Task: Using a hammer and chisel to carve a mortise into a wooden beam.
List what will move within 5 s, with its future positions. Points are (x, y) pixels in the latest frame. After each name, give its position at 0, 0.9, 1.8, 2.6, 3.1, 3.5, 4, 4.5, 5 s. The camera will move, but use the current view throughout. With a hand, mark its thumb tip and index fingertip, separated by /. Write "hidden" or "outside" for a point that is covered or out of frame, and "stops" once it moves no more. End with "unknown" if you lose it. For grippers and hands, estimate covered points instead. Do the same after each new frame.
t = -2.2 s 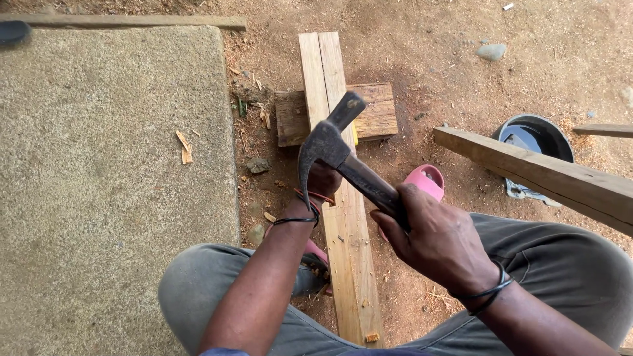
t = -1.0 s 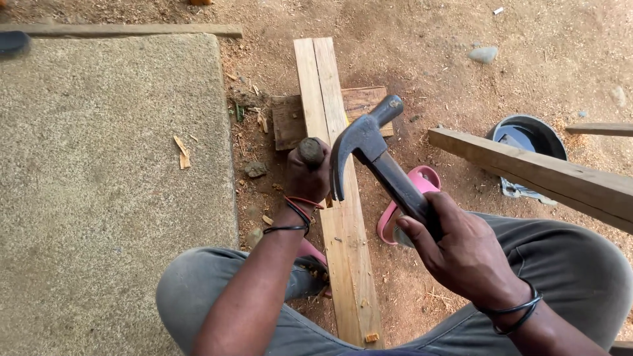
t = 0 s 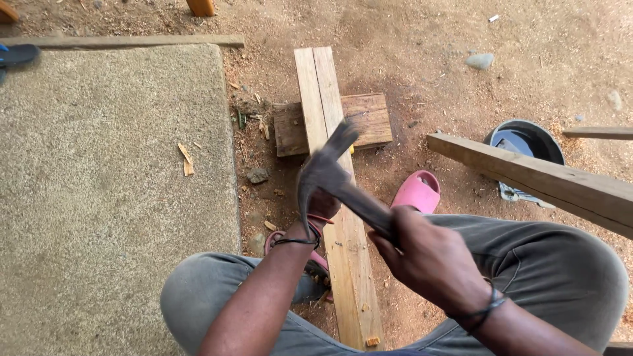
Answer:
claw hammer: (356, 201) (380, 196) (367, 203) (359, 216) (361, 213) (361, 228) (363, 232) (412, 240) (390, 275)
dark wide chisel: hidden (319, 172) hidden hidden hidden hidden hidden (309, 167) (307, 150)
left hand: (346, 180)/(347, 174) (345, 175)/(339, 178) (344, 182)/(347, 174) (349, 186)/(343, 186) (342, 191)/(340, 183) (347, 196)/(342, 193) (350, 196)/(345, 197) (327, 157)/(324, 166) (326, 141)/(322, 149)
right hand: (377, 241)/(401, 221) (399, 244)/(414, 225) (387, 252)/(401, 218) (380, 255)/(401, 233) (387, 255)/(404, 225) (382, 263)/(401, 247) (385, 267)/(409, 247) (413, 275)/(420, 263) (397, 303)/(409, 296)

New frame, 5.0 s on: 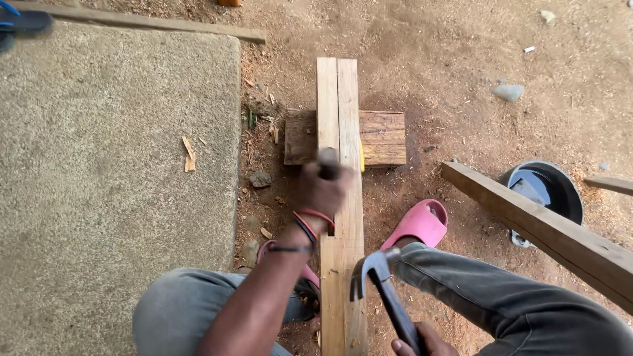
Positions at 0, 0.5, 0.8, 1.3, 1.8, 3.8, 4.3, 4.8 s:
claw hammer: (392, 305) (408, 295) (408, 293) (417, 271) (378, 256) hidden hidden (442, 309)
dark wide chisel: (328, 168) (307, 192) (330, 200) (339, 196) hidden (319, 122) stops
yellow-handled chisel: (362, 156) (362, 156) (362, 156) (362, 156) (362, 156) (360, 132) (376, 142) (342, 147)
left hand: (351, 163)/(345, 171) (339, 181)/(328, 192) (357, 199)/(344, 210) (365, 195)/(351, 204) (365, 197)/(353, 202) (357, 174)/(372, 155) (371, 168)/(377, 159) (361, 162)/(370, 150)
right hand: (395, 338)/(409, 330) (407, 333)/(419, 328) (407, 333)/(418, 328) (413, 313)/(430, 300) (386, 302)/(408, 286) unknown

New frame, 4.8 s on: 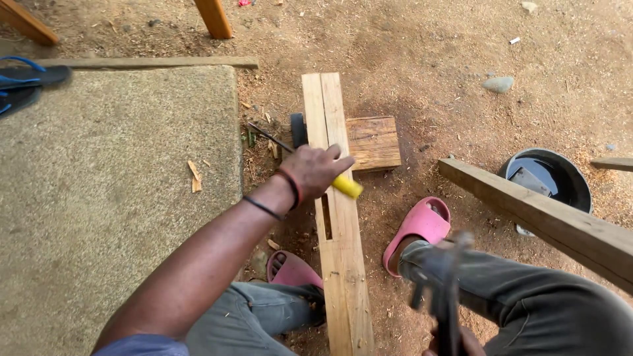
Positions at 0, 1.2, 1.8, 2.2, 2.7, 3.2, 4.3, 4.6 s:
claw hammer: (447, 307) (410, 303) (422, 278) (423, 252) (391, 268) (364, 262) (351, 265) (371, 254)
yellow-handled chisel: (312, 163) (296, 200) (314, 209) (317, 205) (326, 213) (334, 220) (327, 229) (314, 217)
left hand: (337, 173)/(346, 161) (275, 185)/(298, 176) (346, 208)/(341, 217) (345, 206)/(336, 217) (358, 227)/(349, 220) (358, 214)/(347, 228) (351, 224)/(340, 233) (344, 205)/(337, 211)
right hand: (426, 345)/(436, 328) (404, 345)/(415, 331) (419, 328)/(431, 299) (426, 305)/(438, 273) (409, 298)/(419, 261) (408, 301)/(418, 270) (387, 300)/(397, 277) (398, 295)/(408, 275)

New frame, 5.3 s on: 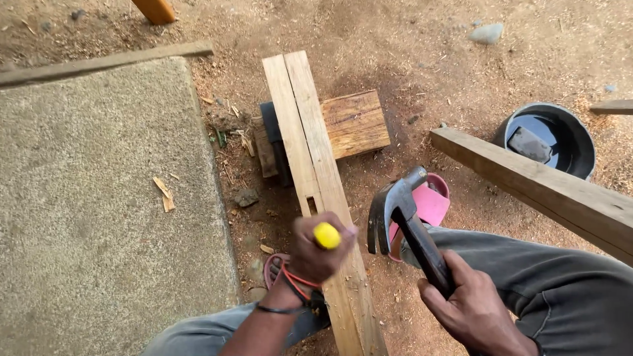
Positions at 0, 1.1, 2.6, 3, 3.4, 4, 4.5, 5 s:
claw hammer: (420, 242) (419, 237) (430, 255) (417, 251) (411, 246) (410, 247) outside (444, 188)
yellow-handled chisel: (325, 235) (279, 246) (313, 255) (283, 221) (284, 206) (303, 205) (315, 215) (308, 218)
left hand: (351, 225)/(340, 236) (309, 225)/(298, 245) (341, 223)/(329, 225) (307, 200)/(297, 215) (304, 183)/(296, 197) (329, 193)/(317, 204) (339, 209)/(327, 219) (332, 215)/(320, 222)
right hand: (420, 279)/(433, 270) (417, 276)/(434, 261) (430, 285)/(442, 286) (416, 279)/(433, 285) (414, 278)/(429, 283) (409, 287)/(428, 279) (462, 255)/(470, 230) (411, 275)/(442, 253)

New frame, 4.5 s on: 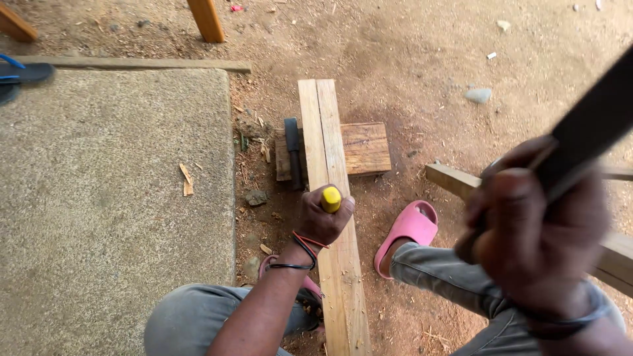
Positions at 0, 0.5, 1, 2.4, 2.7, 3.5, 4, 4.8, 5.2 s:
claw hammer: (589, 124) (446, 159) (397, 232) (400, 238) (440, 186) (567, 182) (412, 225) (408, 226) (415, 228)
yellow-handled chisel: (330, 201) (324, 204) (334, 260) (322, 184) (329, 197) (331, 203) (337, 251) (317, 169) (326, 173)
left hand: (352, 197)/(340, 206) (345, 202)/(333, 209) (354, 238)/(342, 247) (343, 173)/(334, 186) (350, 189)/(339, 199) (351, 197)/(340, 206) (358, 234)/(344, 242) (343, 160)/(336, 173) (348, 164)/(339, 175)
right hand: (458, 200)/(463, 189) (417, 226)/(441, 211) (398, 265)/(416, 265) (397, 265)/(415, 276) (442, 239)/(449, 236) (489, 215)/(478, 205) (412, 258)/(424, 264) (406, 252)/(420, 268) (411, 251)/(425, 268)

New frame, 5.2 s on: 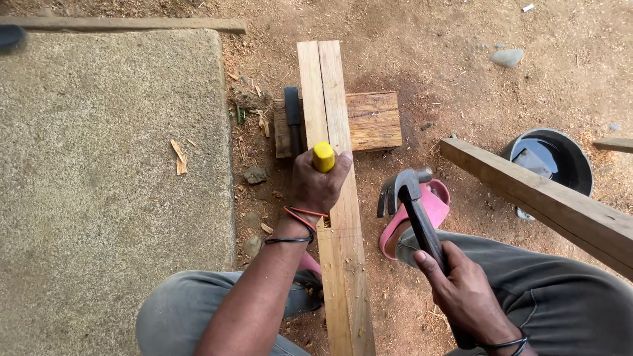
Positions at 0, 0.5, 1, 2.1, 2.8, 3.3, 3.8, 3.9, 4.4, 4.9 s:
claw hammer: (421, 225) (616, 192) (479, 107) (367, 214) (444, 184) (443, 188) (445, 172) (442, 182) (442, 202) (428, 201)
yellow-handled chisel: (323, 163) (331, 174) (325, 180) (333, 193) (318, 135) (337, 188) (323, 232) (317, 215) (311, 170) (325, 170)
left hand: (348, 153)/(339, 165) (353, 166)/(342, 175) (346, 175)/(338, 179) (352, 185)/(345, 175) (334, 139)/(327, 147) (363, 194)/(350, 198) (354, 230)/(353, 221) (339, 209)/(335, 208) (339, 156)/(328, 174) (354, 161)/(344, 173)
right hand: (415, 251)/(429, 268) (622, 133)/(614, 135) (480, 195)/(498, 174) (400, 259)/(404, 239) (428, 235)/(424, 217) (432, 237)/(432, 220) (436, 225)/(435, 210) (435, 230)/(434, 215) (429, 242)/(432, 232) (421, 244)/(423, 229)

